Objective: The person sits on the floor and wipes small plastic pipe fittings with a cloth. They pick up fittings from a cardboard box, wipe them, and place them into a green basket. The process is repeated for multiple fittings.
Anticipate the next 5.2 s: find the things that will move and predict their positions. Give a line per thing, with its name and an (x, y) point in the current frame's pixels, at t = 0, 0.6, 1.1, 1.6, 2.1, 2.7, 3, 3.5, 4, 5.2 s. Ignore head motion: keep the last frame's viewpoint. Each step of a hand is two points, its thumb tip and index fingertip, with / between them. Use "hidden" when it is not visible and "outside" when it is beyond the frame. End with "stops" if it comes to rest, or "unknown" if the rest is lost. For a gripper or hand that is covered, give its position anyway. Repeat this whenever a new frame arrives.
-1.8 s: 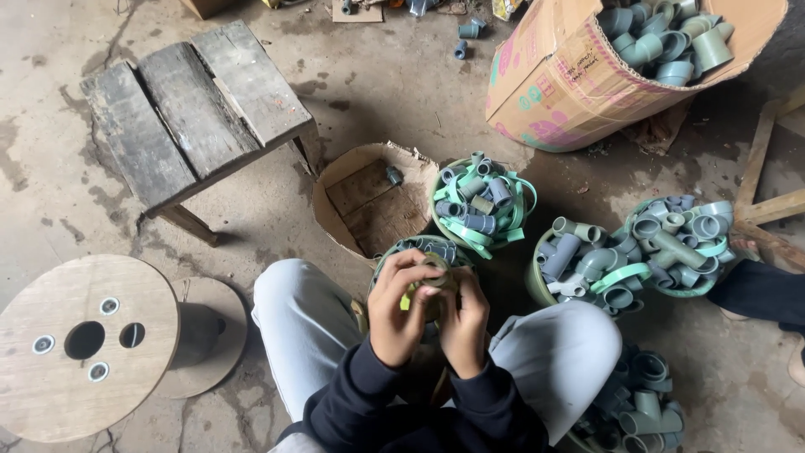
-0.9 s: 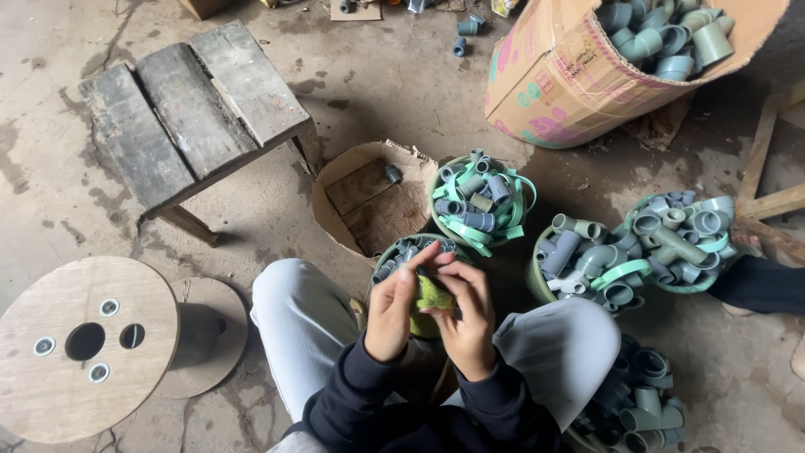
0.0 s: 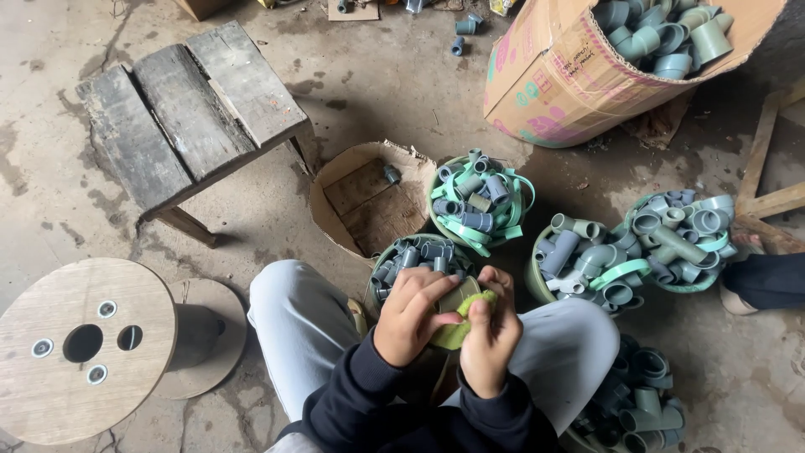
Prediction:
green and grey cloth: (463, 320) (462, 302) (473, 286) (452, 315) (458, 315) (458, 320) (460, 314) (463, 303) (455, 313) (463, 313)
olive pipe coupling: (458, 294) (461, 286) (454, 291) (456, 284) (457, 292) (459, 297) (446, 283) (440, 295) (435, 301) (460, 289)
left hand: (458, 319)/(451, 277) (460, 303)/(454, 276) (443, 288)/(445, 279) (439, 279)/(444, 273) (457, 308)/(464, 285) (464, 303)/(469, 287) (431, 286)/(432, 256) (417, 279)/(443, 267) (417, 271)/(421, 254) (440, 303)/(447, 263)
right hand: (480, 301)/(474, 286) (484, 297)/(480, 286) (463, 317)/(476, 293) (457, 303)/(473, 292) (489, 281)/(471, 266) (479, 269)/(458, 277) (486, 295)/(474, 292) (461, 301)/(467, 281) (433, 300)/(451, 307) (453, 312)/(476, 303)

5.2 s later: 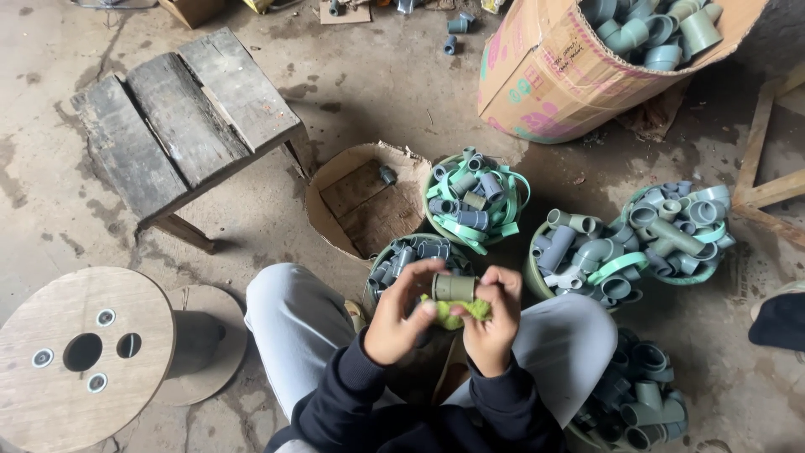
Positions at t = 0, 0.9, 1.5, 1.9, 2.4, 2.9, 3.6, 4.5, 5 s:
green and grey cloth: (460, 312) (464, 288) (432, 332) (471, 320) (501, 280) (506, 277) (485, 273) (481, 255) (495, 262)
olive pipe coupling: (454, 288) (433, 277) (417, 296) (427, 226) (469, 182) (472, 186) stops
left hand: (436, 302)/(443, 263) (423, 285)/(437, 266) (395, 287)/(425, 281) (438, 227)/(434, 213) (475, 180)/(468, 184) (470, 185)/(463, 179) (472, 284)/(450, 276) (366, 172)/(369, 174) (395, 192)/(384, 166)
right hand: (450, 311)/(473, 301) (428, 309)/(441, 296) (426, 295)/(425, 293) (473, 291)/(470, 291) (503, 266)/(500, 269) (510, 264)/(506, 268) (522, 251)/(520, 249) (525, 239)/(515, 231) (561, 244)/(542, 257)

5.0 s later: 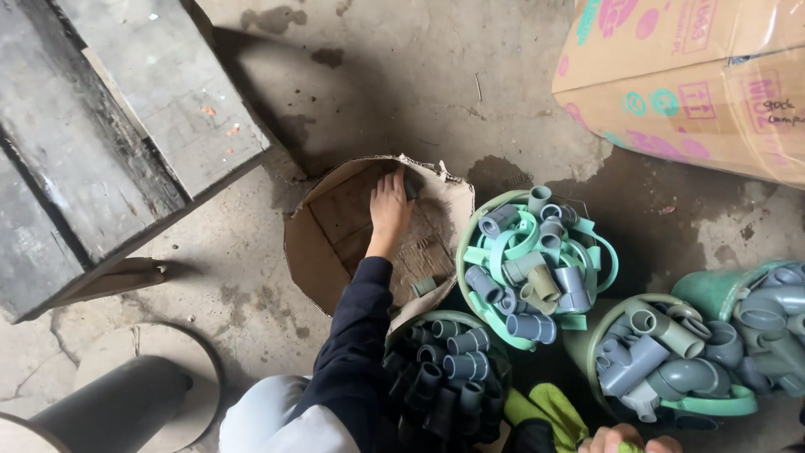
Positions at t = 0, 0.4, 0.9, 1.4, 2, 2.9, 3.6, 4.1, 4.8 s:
green and grey cloth: (551, 418) outside outside outside outside outside outside outside outside
blue-grey threaded pipe adapter: (407, 189) (440, 201) outside outside outside outside outside outside outside
left hand: (412, 202)/(400, 169) (450, 221)/(433, 176) outside outside outside outside outside outside outside
right hand: (662, 436)/(628, 452) outside outside outside outside outside outside outside outside

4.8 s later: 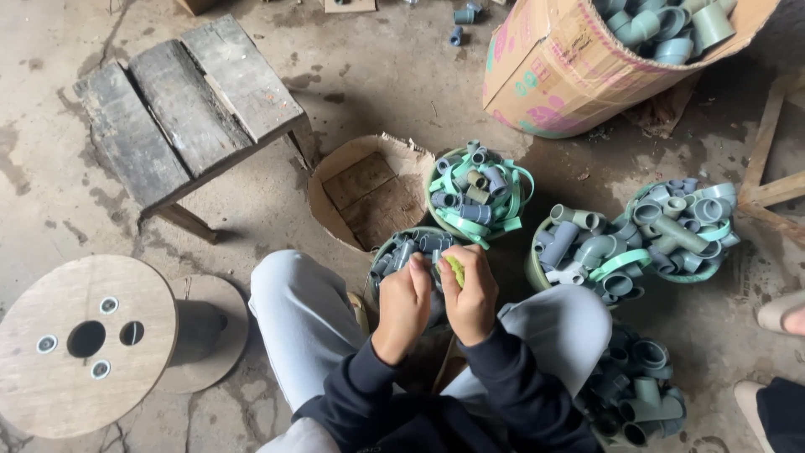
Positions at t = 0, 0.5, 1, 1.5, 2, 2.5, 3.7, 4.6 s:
green and grey cloth: (453, 273) (462, 269) (447, 273) (460, 292) (457, 293) (430, 297) (464, 313) (513, 262)
blue-grey threaded pipe adapter: (431, 269) (437, 273) (413, 256) (433, 283) (426, 281) (410, 289) (456, 289) (470, 173)
left hand: (414, 262)/(429, 278) (408, 265)/(430, 260) (391, 246)/(422, 233) (411, 275)/(450, 269) (391, 266)/(439, 256) (395, 271)/(414, 286) (443, 299)/(451, 282) (478, 177)/(479, 161)
right hand: (440, 257)/(444, 250) (481, 240)/(467, 241) (430, 279)/(445, 258) (459, 285)/(457, 278) (473, 293)/(480, 279) (412, 296)/(429, 257) (499, 275)/(489, 270) (549, 249)/(530, 253)

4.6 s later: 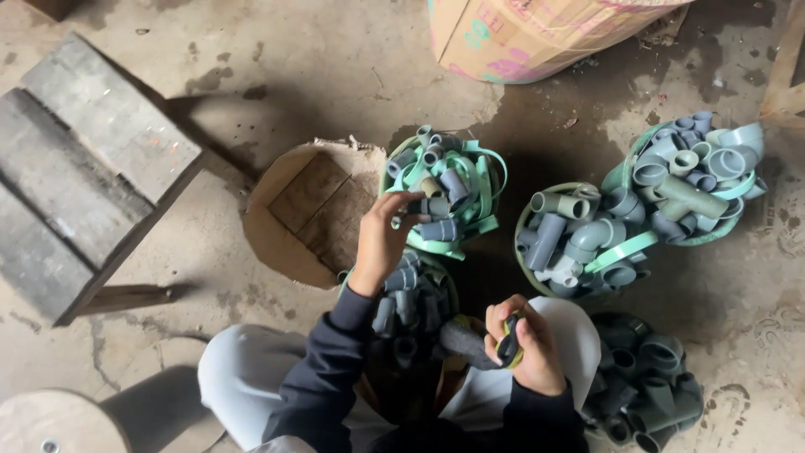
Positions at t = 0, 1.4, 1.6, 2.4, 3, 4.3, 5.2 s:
green and grey cloth: (482, 344) (503, 318) (500, 318) (452, 376) (497, 307) (379, 410) (391, 445)
blue-grey threaded pipe adapter: (420, 206) (472, 140) stops
grey-green pipe coupling: hidden hidden hidden hidden (358, 247) (353, 377) outside
left hand: (429, 216)/(425, 195) (477, 148)/(483, 133) (478, 141)/(482, 119) (462, 394)/(430, 380) (312, 237)/(315, 238) (336, 379)/(360, 350) (317, 438)/(346, 402)
right hand: (523, 324)/(503, 324) (535, 306)/(514, 310) (532, 304)/(514, 309) (500, 375)/(506, 315) (549, 292)/(532, 253) outside/(374, 390) (388, 439)/(379, 417)

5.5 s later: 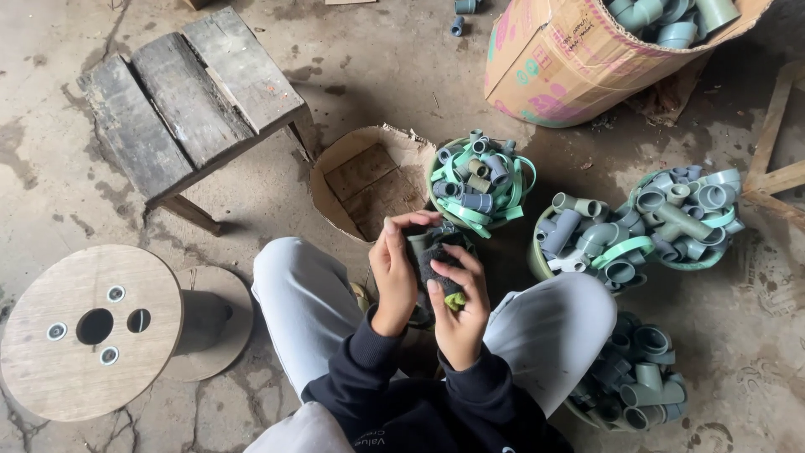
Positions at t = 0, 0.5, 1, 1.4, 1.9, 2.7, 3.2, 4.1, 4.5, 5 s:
green and grey cloth: (440, 268) (452, 283) (456, 267) (441, 275) (446, 270) (467, 273) (467, 303) (462, 298) (505, 272) (464, 263)
grey-green pipe coupling: (414, 254) (423, 257) (426, 250) (422, 247) (409, 261) (425, 279) (439, 281) (441, 274) (431, 245) (434, 243)
left hand: (388, 220)/(430, 226) (389, 226)/(435, 223) (413, 238)/(429, 230) (385, 222)/(432, 215) (387, 235)/(449, 223) (394, 260)/(428, 269) (440, 262)/(436, 268) (451, 256)/(443, 259) (412, 261)/(434, 222) (424, 246)/(440, 233)
right hand: (430, 276)/(431, 263) (456, 264)/(448, 253) (444, 264)/(445, 253) (430, 274)/(433, 261) (434, 268)/(434, 254) (443, 292)/(457, 283) (447, 288)/(461, 275) (459, 251)/(468, 264) (565, 254)/(539, 240) (443, 273)/(455, 247)

